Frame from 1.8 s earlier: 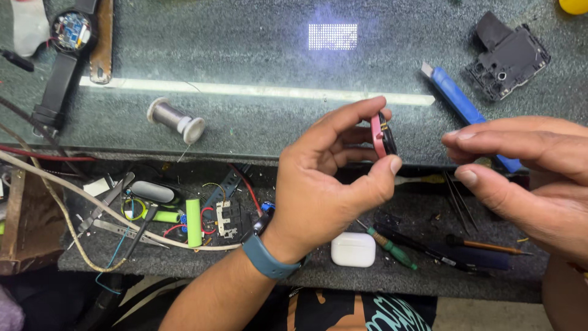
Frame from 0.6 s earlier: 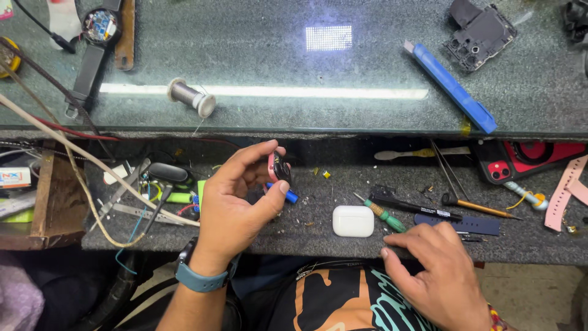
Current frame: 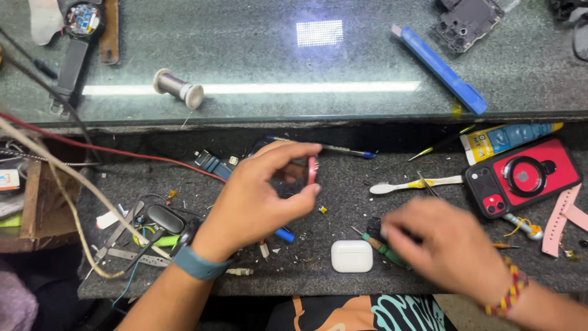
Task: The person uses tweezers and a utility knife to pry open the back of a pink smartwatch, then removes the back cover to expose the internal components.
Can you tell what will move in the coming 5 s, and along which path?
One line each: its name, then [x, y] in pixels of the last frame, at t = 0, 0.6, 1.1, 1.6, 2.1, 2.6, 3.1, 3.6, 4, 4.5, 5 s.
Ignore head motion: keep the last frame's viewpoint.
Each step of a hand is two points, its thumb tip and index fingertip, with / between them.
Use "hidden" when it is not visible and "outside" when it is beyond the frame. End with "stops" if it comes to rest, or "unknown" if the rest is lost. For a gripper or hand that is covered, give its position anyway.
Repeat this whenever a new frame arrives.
pink smartwatch body: [312, 171] [315, 169] [317, 171] [320, 172] [341, 172] [351, 189] [346, 191] [348, 196] [347, 198] [345, 194] [337, 180]
black watch back cover: [302, 166] [320, 170] [324, 171] [325, 174] [345, 174] hidden hidden hidden hidden hidden hidden
metal tweezers: [429, 187] [429, 187] [429, 187] [431, 183] [433, 179] [433, 150] [426, 164] [424, 161] [419, 160] [413, 161] [428, 162]
left hand: [313, 193]/[318, 150] [322, 189]/[318, 138] [323, 193]/[325, 150] [324, 192]/[322, 146] [340, 195]/[343, 147] [346, 212]/[357, 173] [346, 214]/[358, 174] [348, 217]/[360, 180] [349, 219]/[359, 183] [349, 213]/[356, 175] [340, 197]/[344, 158]
right hand: [389, 237]/[392, 230] [358, 198]/[365, 189] [426, 104]/[430, 95] [412, 194]/[422, 177] [438, 172]/[425, 168] [411, 183]/[419, 146] [400, 191]/[411, 163] [395, 190]/[405, 171] [393, 193]/[402, 175] [391, 191]/[399, 175] [401, 191]/[413, 169]

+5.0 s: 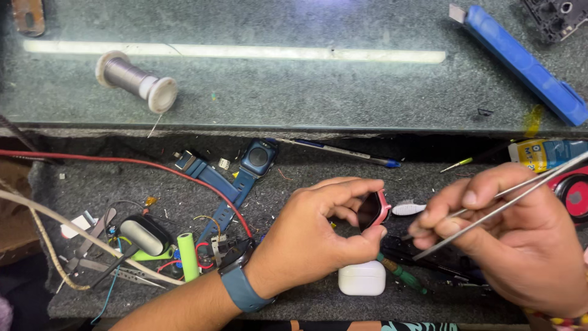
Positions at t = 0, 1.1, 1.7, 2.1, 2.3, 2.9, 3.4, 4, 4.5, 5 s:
pink smartwatch body: [374, 211] [382, 229] [371, 209] [389, 219] [390, 220] [390, 217] [389, 216] [392, 218] [386, 215] [385, 215]
metal tweezers: [503, 202] [449, 189] [482, 218] [475, 222] [482, 225] [484, 218] [490, 209] [507, 216] [514, 222] [519, 218]
left hand: [379, 234]/[383, 183] [392, 251]/[400, 208] [375, 228]/[381, 186] [388, 249]/[396, 195] [387, 249]/[397, 197] [391, 248]/[396, 193] [390, 248]/[394, 191] [394, 253]/[397, 192] [383, 246]/[391, 187] [379, 239]/[389, 183]
right hand: [455, 229]/[475, 204] [434, 216]/[434, 200] [468, 250]/[466, 231] [407, 258]/[448, 229] [405, 253]/[455, 229] [412, 245]/[455, 224] [420, 243]/[457, 218] [426, 245]/[469, 220] [427, 248]/[472, 223] [431, 247]/[476, 222]

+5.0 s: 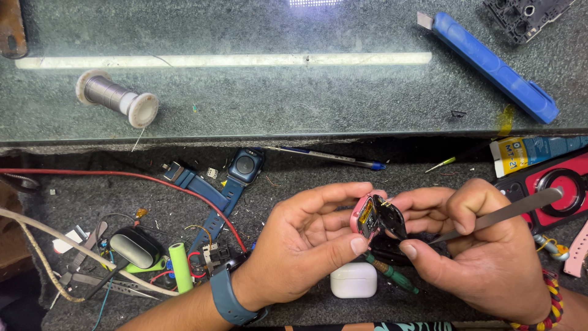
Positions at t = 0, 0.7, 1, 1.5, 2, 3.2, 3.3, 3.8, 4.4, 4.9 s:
pink smartwatch body: [365, 218] [365, 216] [364, 217] [364, 220] [371, 234] [384, 253] [382, 252] [387, 258] stops
black watch back cover: [391, 220] [400, 218] [401, 219] [405, 221] [406, 218] [422, 229] [421, 230] [422, 238] stops
metal tweezers: [496, 216] [508, 212] [512, 211] [515, 208] [519, 209] [518, 242] [518, 243] [518, 249] stops
left hand: [359, 243]/[369, 186] [351, 229]/[372, 181] [349, 227]/[372, 181] [346, 229]/[372, 183] [367, 264]/[382, 206] [378, 283]/[392, 232] [378, 280]/[391, 230] [377, 279]/[391, 240] [379, 286]/[397, 241] [380, 287]/[392, 239]
right hand: [413, 247]/[456, 221] [424, 245]/[465, 220] [427, 245]/[467, 220] [431, 245]/[471, 220] [434, 233]/[476, 212] [431, 240]/[488, 230] [429, 244]/[488, 231] [423, 252]/[483, 236] [425, 249]/[486, 238] [424, 254]/[484, 239]

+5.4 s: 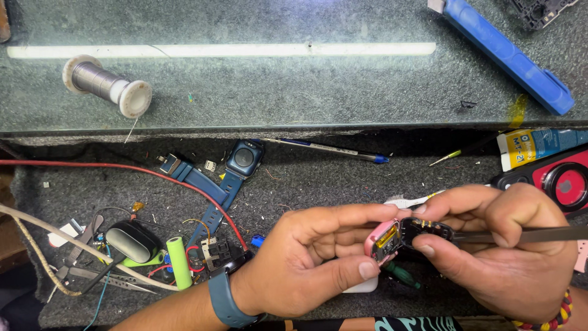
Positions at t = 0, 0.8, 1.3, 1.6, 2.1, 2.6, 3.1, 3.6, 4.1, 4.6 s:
pink smartwatch body: [384, 243] [381, 239] [382, 238] [385, 242] [381, 248] [378, 247] [373, 245] [367, 239] [363, 236] [327, 214]
black watch back cover: [426, 232] [428, 232] [431, 232] [431, 228] [429, 226] [433, 225] [448, 221] [473, 211] [514, 199] [538, 169]
metal tweezers: [526, 235] [527, 223] [530, 219] [529, 219] [528, 207] [534, 203] [547, 199] [555, 202] [582, 198] hidden
left hand: [369, 270]/[395, 210] [364, 252]/[395, 201] [365, 250]/[394, 202] [378, 285]/[401, 213] [377, 286]/[386, 231] [374, 290]/[376, 223] [370, 289]/[369, 217] [366, 287]/[360, 211] [362, 285]/[355, 206] [337, 263]/[318, 181]
right hand: [434, 245]/[492, 226] [438, 241]/[493, 218] [440, 238]/[494, 215] [436, 236]/[494, 216] [435, 230]/[494, 215] [444, 228]/[501, 213] [460, 220]/[510, 208] [481, 209]/[521, 196] [526, 196]/[562, 194] [567, 173]/[577, 166]

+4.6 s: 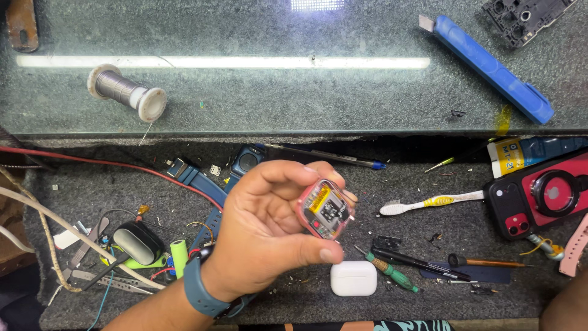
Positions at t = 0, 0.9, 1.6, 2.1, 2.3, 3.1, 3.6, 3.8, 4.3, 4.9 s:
pink smartwatch body: [324, 211] [366, 239] [383, 244] [374, 241] [376, 238] [361, 215] [349, 204] [344, 203] [364, 230] [385, 247]
black watch back cover: [522, 171] [572, 107] stops
metal tweezers: hidden hidden [511, 262] [534, 199] [540, 211] hidden hidden hidden [518, 260] [477, 266]
left hand: [333, 257]/[316, 180] [354, 280]/[377, 203] [376, 282]/[389, 224] [373, 278]/[381, 218] [374, 278]/[381, 218] [364, 254]/[357, 192] [355, 240]/[341, 179] [348, 242]/[336, 178] [353, 267]/[370, 197] [373, 285]/[397, 218]
right hand: [552, 178]/[562, 171] [501, 218]/[537, 219] [416, 257]/[483, 257] [469, 233]/[514, 224] [502, 235]/[546, 219] [580, 226]/[584, 251] outside/[567, 312] outside/[537, 308] [432, 272]/[490, 259] [406, 283]/[413, 252]

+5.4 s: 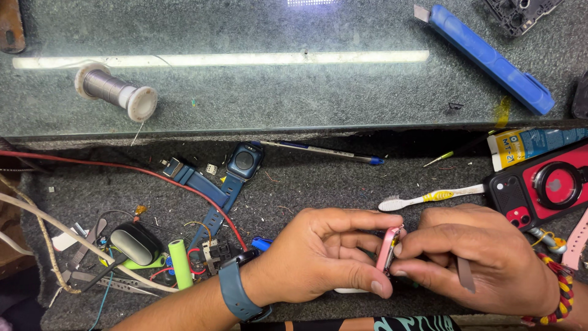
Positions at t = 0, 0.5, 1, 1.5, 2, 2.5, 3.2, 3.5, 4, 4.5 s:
pink smartwatch body: [389, 250] [392, 252] [392, 253] [392, 253] [391, 250] [390, 249] [391, 252] [391, 253] [388, 248] [381, 240]
metal tweezers: [464, 269] [448, 269] [425, 261] [420, 261] [413, 256] [411, 255] [415, 258] [418, 259] [424, 257] [430, 240]
left hand: [379, 286]/[404, 221] [381, 289]/[405, 229] [381, 288]/[404, 230] [381, 286]/[403, 231] [382, 284]/[403, 230] [382, 284]/[403, 229] [382, 285]/[404, 229] [381, 285]/[404, 230] [379, 284]/[402, 222] [380, 279]/[386, 216]
right hand: [405, 275]/[405, 252] [406, 273]/[404, 250] [413, 272]/[407, 255] [410, 273]/[407, 254] [404, 274]/[406, 255] [406, 271]/[411, 254] [406, 271]/[413, 256] [408, 272]/[416, 258] [403, 285]/[416, 254] [401, 256]/[410, 228]

